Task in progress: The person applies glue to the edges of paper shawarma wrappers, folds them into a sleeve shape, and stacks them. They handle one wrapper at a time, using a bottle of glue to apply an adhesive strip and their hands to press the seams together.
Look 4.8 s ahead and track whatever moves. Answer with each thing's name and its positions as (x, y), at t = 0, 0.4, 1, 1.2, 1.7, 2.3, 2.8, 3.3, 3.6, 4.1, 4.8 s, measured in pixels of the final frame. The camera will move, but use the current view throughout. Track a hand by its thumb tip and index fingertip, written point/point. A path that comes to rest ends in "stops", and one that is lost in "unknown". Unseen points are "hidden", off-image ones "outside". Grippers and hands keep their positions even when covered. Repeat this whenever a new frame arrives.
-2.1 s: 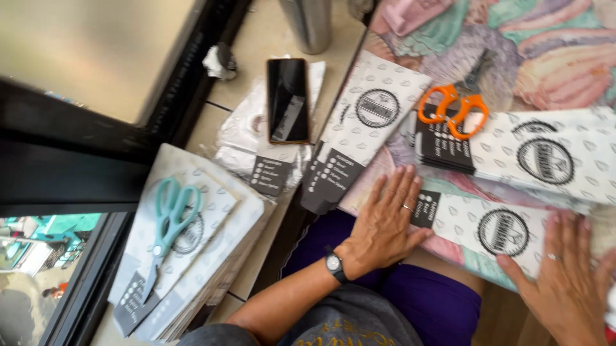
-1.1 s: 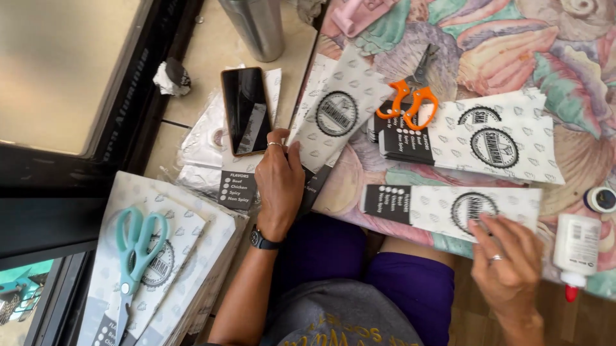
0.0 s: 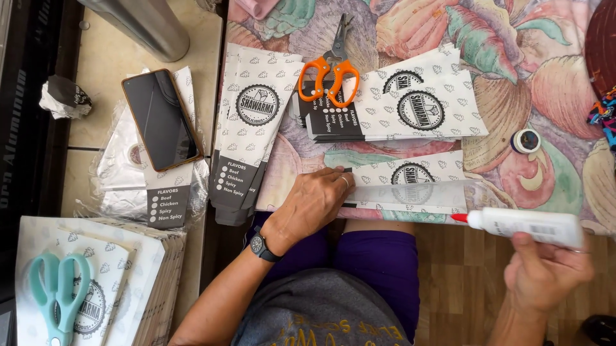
white glue bottle with red tip: (527, 227) (526, 223) (417, 214) (373, 210) (509, 192) (526, 190) stops
left hand: (350, 182)/(342, 193) (350, 179)/(340, 180) (349, 174)/(341, 174) (350, 172)/(341, 173) (351, 202)/(345, 193) (321, 207)/(328, 198) (322, 206)/(328, 198) (327, 210)/(339, 202) (326, 209)/(339, 203) (338, 198)/(342, 196) (327, 198)/(313, 172)
right hand: (519, 232)/(551, 219) (516, 225)/(549, 223) (414, 218)/(439, 206) (372, 214)/(392, 201) (518, 193)/(556, 185) (438, 212)/(434, 210) (438, 209)/(434, 208) (412, 207)/(423, 200) (409, 197)/(413, 192) (390, 205)/(395, 160) (387, 208)/(402, 157)

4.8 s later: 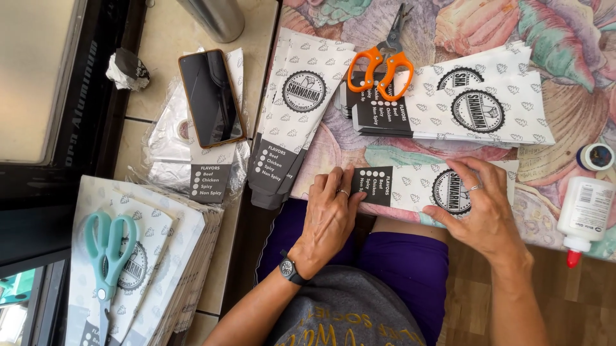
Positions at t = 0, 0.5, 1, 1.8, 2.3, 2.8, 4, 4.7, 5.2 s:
white glue bottle with red tip: (584, 212) (584, 212) (584, 212) (584, 212) (584, 212) (584, 212) (596, 206) stops
printed paper shawarma wrapper: (433, 188) (483, 171) (383, 198) (398, 186) (356, 173) (275, 128) stops
printed paper shawarma wrapper: (453, 112) (453, 112) (453, 112) (453, 112) (453, 112) (449, 150) (432, 189) (426, 183) (426, 183)
printed paper shawarma wrapper: hidden hidden hidden hidden hidden (455, 111) (455, 111) (448, 104) (436, 88)
left hand: (363, 193)/(351, 165) (364, 195)/(349, 164) (392, 197)/(393, 164) (417, 220)/(416, 160) (349, 182)/(344, 143) (321, 121)/(316, 103) (411, 197)/(406, 183) (396, 98)/(389, 79) (406, 127)/(409, 115)
right hand: (425, 211)/(449, 160) (488, 192)/(531, 153) (386, 222)/(422, 165) (462, 241)/(492, 201) (488, 123)/(514, 70) (461, 172)/(454, 169) (594, 205)/outside (432, 145)/(432, 117) (453, 153)/(474, 117)

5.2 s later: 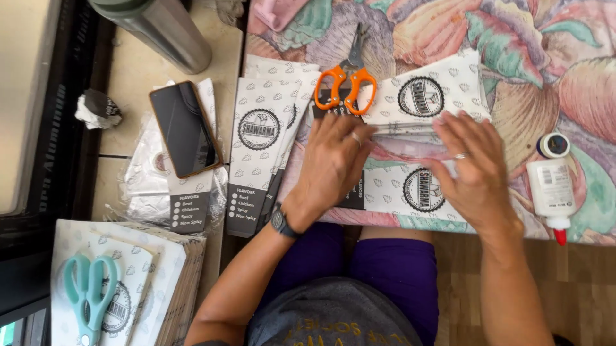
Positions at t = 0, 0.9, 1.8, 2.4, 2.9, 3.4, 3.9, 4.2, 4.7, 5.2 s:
white glue bottle with red tip: (552, 191) (576, 230) (491, 224) (373, 211) (546, 197) (540, 200) stops
printed paper shawarma wrapper: (401, 189) (409, 188) (408, 188) (406, 184) (391, 185) stops
left hand: (372, 140)/(373, 129) (363, 185)/(356, 201) (363, 180)/(356, 182) (363, 175)/(357, 177) (338, 199)/(350, 197) (323, 205)/(333, 196) (324, 204)/(335, 196) (330, 211)/(343, 198) (338, 203)/(338, 198) (338, 187)/(324, 168)
right hand: (421, 159)/(435, 124) (574, 239)/(609, 220) (488, 228)/(524, 226) (366, 216)/(393, 201) (558, 194)/(598, 183) (437, 216)/(435, 212) (441, 213)/(438, 211) (416, 202)/(420, 199) (390, 210)/(401, 163) (393, 210)/(402, 163)

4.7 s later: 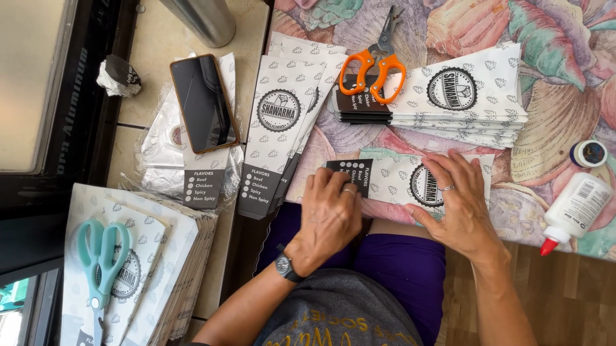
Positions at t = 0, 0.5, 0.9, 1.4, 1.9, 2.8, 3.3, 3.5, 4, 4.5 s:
white glue bottle with red tip: (577, 209) (577, 209) (577, 209) (577, 209) (577, 209) (577, 209) (595, 221) (604, 244) (532, 240) (565, 244)
printed paper shawarma wrapper: (410, 182) (409, 182) (410, 182) (410, 182) (403, 192) (279, 121) stops
printed paper shawarma wrapper: (429, 92) (429, 92) (429, 92) (429, 92) (429, 92) (429, 92) (417, 188) (416, 187) (420, 187) (421, 188)
left hand: (354, 195)/(354, 190) (354, 179)/(341, 158) (347, 189)/(325, 155) (347, 189)/(326, 155) (379, 210)/(367, 166) (248, 142)/(256, 122) (372, 206)/(377, 188) (371, 205)/(378, 189) (373, 182)/(365, 179) (373, 178)/(363, 176)
right hand: (407, 207)/(423, 159) (410, 207)/(425, 159) (409, 206)/(450, 153) (434, 202)/(483, 158) (499, 201)/(523, 170) (500, 209)/(492, 200) (583, 223)/(607, 210) (602, 249)/outside (525, 245)/(567, 242) (557, 245)/(600, 250)

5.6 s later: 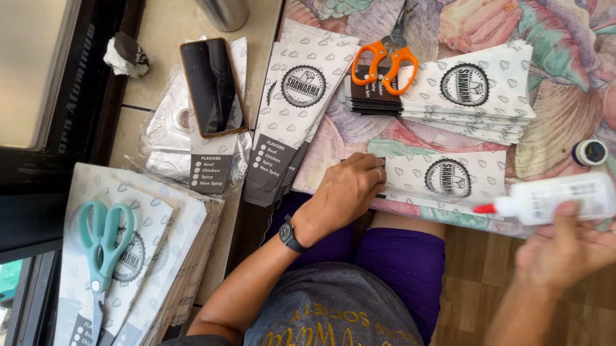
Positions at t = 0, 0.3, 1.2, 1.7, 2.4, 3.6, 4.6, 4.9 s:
white glue bottle with red tip: (558, 199) (576, 196) (589, 193) stops
printed paper shawarma wrapper: (427, 177) (426, 178) (427, 181) (428, 182) (428, 182) (426, 182) (401, 171) (276, 116)
left hand: (383, 183)/(376, 184) (374, 190)/(384, 180) (355, 189)/(363, 185) (358, 195)/(380, 188) (388, 186)/(385, 191) (360, 184)/(340, 153) (344, 180)/(340, 176) (249, 141)/(239, 134)
right hand: (561, 198)/(598, 188) (593, 196)/(615, 177) (479, 213)/(479, 215) (477, 214)/(480, 219) (430, 207)/(444, 161) (486, 187)/(497, 159) (532, 160)/(533, 139) (449, 125)/(452, 101)

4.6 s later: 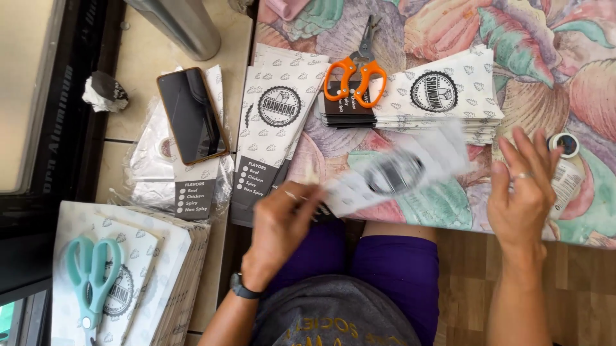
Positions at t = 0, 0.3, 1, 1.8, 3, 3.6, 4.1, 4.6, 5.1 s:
white glue bottle with red tip: (564, 186) (564, 186) (549, 188) (528, 219) (411, 199) (542, 197) stops
printed paper shawarma wrapper: (377, 182) (256, 137) (255, 138) (255, 138) (255, 138) (255, 138) (255, 138) (255, 138) hidden
printed paper shawarma wrapper: (412, 94) (411, 94) (408, 181) (412, 181) (415, 174) (409, 180) (410, 180) (391, 199) (258, 140)
printed paper shawarma wrapper: hidden hidden (410, 96) (410, 96) (410, 96) (410, 96) (410, 96) (410, 96) (410, 113)
left hand: (322, 196)/(318, 192) (231, 164)/(221, 158) (354, 196)/(366, 184) (361, 176)/(357, 175) (359, 173)/(356, 172) (357, 199)/(366, 195) (329, 218)/(323, 190) (365, 220)/(369, 222) (239, 158)/(234, 155)
right hand: (502, 160)/(502, 140) (422, 132)/(421, 110) (540, 201)/(599, 191) (518, 223)/(555, 215) (412, 207)/(437, 188) (482, 191)/(489, 178) (445, 231)/(477, 195) (502, 178)/(510, 172) (439, 132)/(421, 130)

